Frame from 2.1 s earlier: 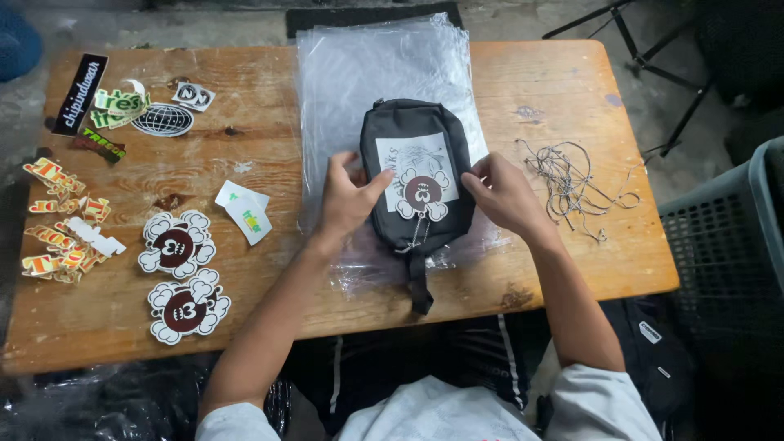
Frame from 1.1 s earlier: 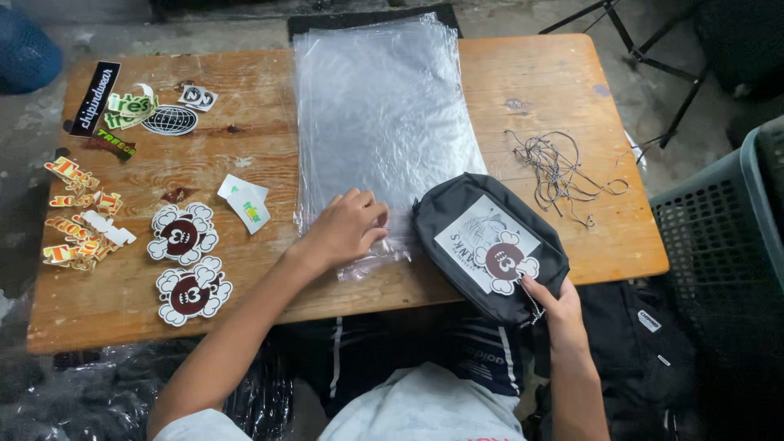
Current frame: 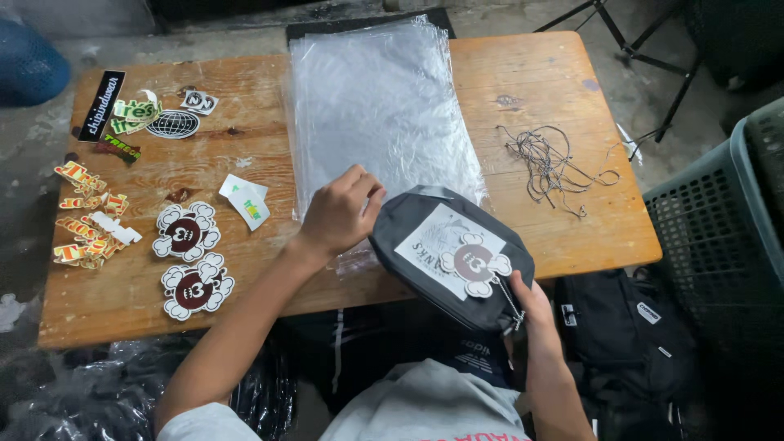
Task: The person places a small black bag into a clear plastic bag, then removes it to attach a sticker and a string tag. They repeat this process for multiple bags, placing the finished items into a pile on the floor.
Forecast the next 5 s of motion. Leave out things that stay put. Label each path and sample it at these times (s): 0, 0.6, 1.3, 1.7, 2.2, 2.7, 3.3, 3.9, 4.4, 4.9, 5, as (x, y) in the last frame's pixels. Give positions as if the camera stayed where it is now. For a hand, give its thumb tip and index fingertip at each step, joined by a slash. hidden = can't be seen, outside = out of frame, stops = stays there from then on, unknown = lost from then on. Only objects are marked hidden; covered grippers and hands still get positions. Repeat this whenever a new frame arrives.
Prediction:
black pouch with THANKS label: (451, 257) (406, 183) (408, 131) stops
clear plastic bag: (382, 129) (389, 117) (385, 129) (386, 136) (381, 139) (381, 144) (379, 147) (370, 140) (370, 140) (376, 138) (377, 135)
skull and crossbones tag: (474, 263) (420, 182) (406, 138) (407, 142) (409, 150) stops
small white and green sticker: (251, 208) (251, 208) (251, 208) (251, 208) (251, 208) (251, 208) (251, 208) (251, 208) (251, 206) (372, 163) (439, 170)
left hand: (381, 193)/(377, 197) (418, 196)/(413, 198) (425, 240)/(412, 207) (354, 249)/(341, 219) (338, 250)/(331, 250) (409, 215)/(409, 163) (397, 223)/(395, 171) (390, 315)/(400, 304) (353, 281)/(364, 272) (401, 247)/(392, 218) (395, 244)/(393, 220)
right hand: (514, 270)/(502, 264) (436, 212)/(434, 195) (417, 158)/(419, 144) (417, 176)/(442, 173) (420, 222)/(436, 207) (413, 195)/(424, 143) (435, 204)/(431, 155) (285, 226)/(277, 216) (263, 220)/(265, 221) (393, 162)/(388, 158) (437, 182)/(430, 176)

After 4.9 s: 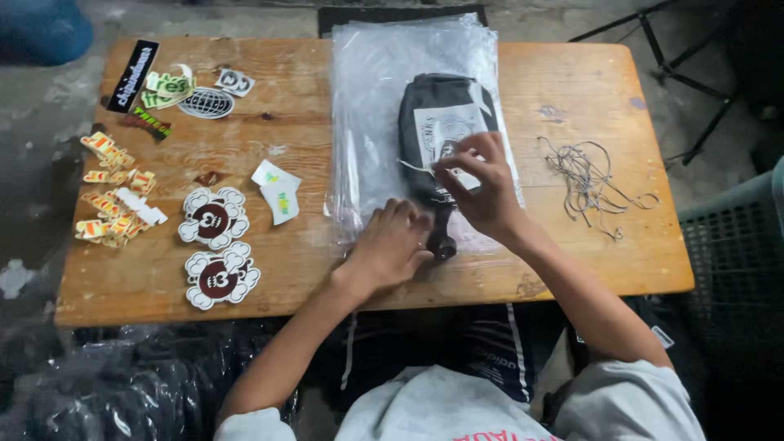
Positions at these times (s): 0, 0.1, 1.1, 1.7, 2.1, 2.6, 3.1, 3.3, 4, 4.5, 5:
black pouch with THANKS label: (447, 135) (447, 135) (447, 135) (447, 135) (447, 135) (449, 145) (454, 144) (454, 145) (482, 123) (221, 351) outside
clear plastic bag: (419, 141) (419, 137) (432, 137) (429, 145) (428, 142) (425, 122) (427, 120) (426, 120) (501, 93) (193, 322) outside
small white and green sticker: (418, 168) (487, 182) (437, 120) (444, 128) (444, 128) (440, 136) (444, 135) (445, 134) hidden hidden hidden
left hand: (431, 255)/(425, 224) (424, 251)/(424, 226) (446, 208)/(444, 209) (366, 269)/(387, 242) (357, 252)/(389, 236) (363, 181)/(370, 193) (394, 227)/(430, 181) (393, 218)/(422, 178) (376, 156)/(332, 104) outside/(74, 425) outside
right hand: (438, 169)/(435, 165) (482, 194)/(477, 188) (444, 208)/(441, 196) (503, 290)/(509, 264) (524, 240)/(510, 230) (506, 168)/(500, 182) (509, 174)/(501, 194) (496, 188)/(515, 157) (556, 134)/(560, 127) (291, 281)/(289, 284) outside

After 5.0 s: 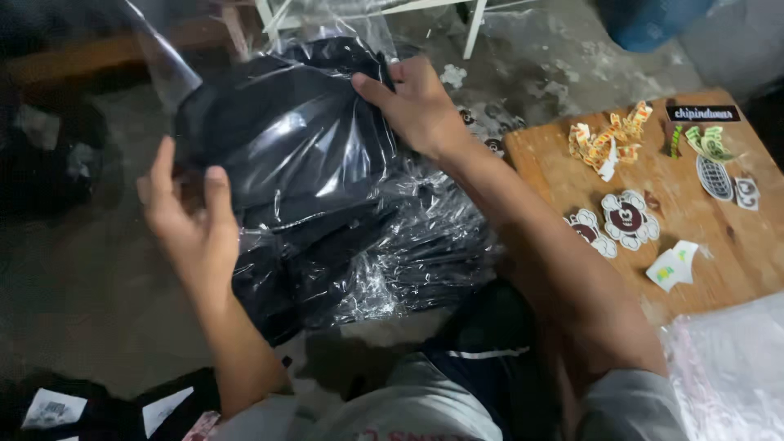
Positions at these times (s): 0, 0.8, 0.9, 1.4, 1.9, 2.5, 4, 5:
black pouch with THANKS label: (288, 129) (347, 122) (383, 115) hidden hidden hidden hidden hidden
clear plastic bag: (282, 104) (343, 102) (384, 93) hidden hidden hidden hidden hidden
left hand: (214, 170)/(170, 141) (320, 155)/(300, 122) (378, 168)/(366, 135) outside outside outside outside outside
right hand: (359, 76)/(399, 70) (434, 134)/(427, 101) (487, 171)/(483, 145) outside outside outside outside outside

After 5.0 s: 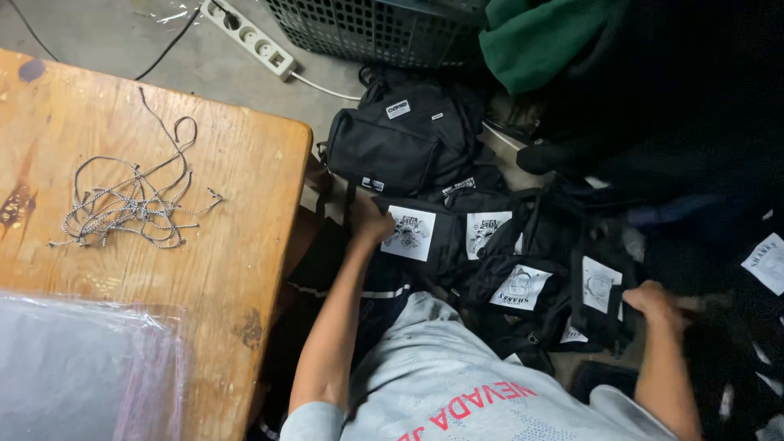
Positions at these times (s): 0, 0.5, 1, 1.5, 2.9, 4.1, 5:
black pouch with graphic label: (414, 235) (419, 222) (234, 280) outside (31, 430) stops
left hand: (387, 213)/(378, 201) (388, 208)/(365, 189) outside/(6, 402) outside outside outside outside
right hand: (626, 296)/(637, 299) (459, 216)/(472, 210) (355, 225)/(362, 215) outside outside outside outside

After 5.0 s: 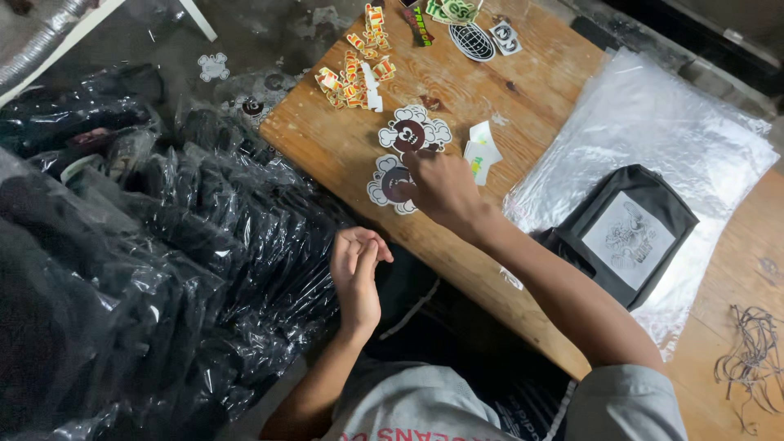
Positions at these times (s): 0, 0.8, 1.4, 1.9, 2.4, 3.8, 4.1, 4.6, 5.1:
black pouch with graphic label: (626, 236) (626, 236) (626, 236) (626, 236) (626, 236) (626, 236) (626, 236) (627, 243) (653, 211)
skull and crossbones tag: (398, 184) (514, 211) (707, 243) (677, 252) (667, 258) (680, 265) (669, 265) (637, 276) (724, 259)
thin tag string: hidden (536, 190) (725, 239) (681, 252) (687, 256) (688, 269) (689, 266) (668, 279) (757, 262)
left hand: (374, 242)/(371, 239) (509, 222)/(492, 192) (724, 245)/(689, 251) (670, 253)/(647, 259) (662, 262)/(642, 261) (665, 260)/(648, 257) (657, 262)/(639, 258) (649, 218)/(612, 192) (607, 221)/(605, 197)
right hand: (400, 188)/(410, 169) (517, 196)/(519, 200) (721, 253)/(726, 234) (682, 264)/(671, 263) (690, 265)/(695, 252) (692, 274)/(683, 263) (708, 263)/(704, 256) (686, 287)/(684, 278) (773, 269)/(773, 263)

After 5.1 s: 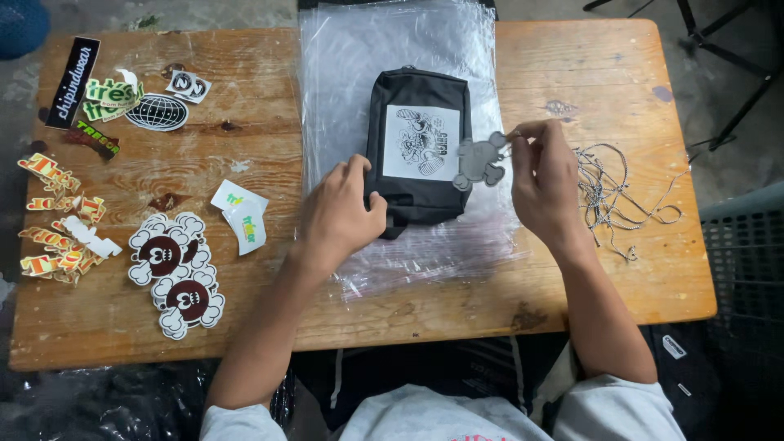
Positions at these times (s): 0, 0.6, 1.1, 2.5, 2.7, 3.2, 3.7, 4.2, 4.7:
skull and crossbones tag: (479, 162) (458, 222) (439, 233) hidden hidden (465, 221) (466, 221) (468, 221) hidden
thin tag string: (506, 143) (435, 215) (420, 210) (422, 203) (422, 201) (423, 213) (422, 213) (421, 212) (430, 215)
left hand: (376, 197)/(367, 172) (403, 211)/(429, 209) (398, 202)/(400, 208) (421, 197)/(424, 191) (421, 196)/(421, 193) (421, 200)/(424, 196) (420, 205)/(434, 205) (403, 199)/(406, 213) (428, 209)/(429, 213)
right hand: (521, 140)/(515, 136) (432, 216)/(430, 213) (435, 222)/(433, 209) (425, 194)/(421, 186) (424, 197)/(422, 190) (429, 213)/(426, 213) (426, 207)/(423, 208) (433, 204)/(437, 210) (429, 207)/(427, 210)

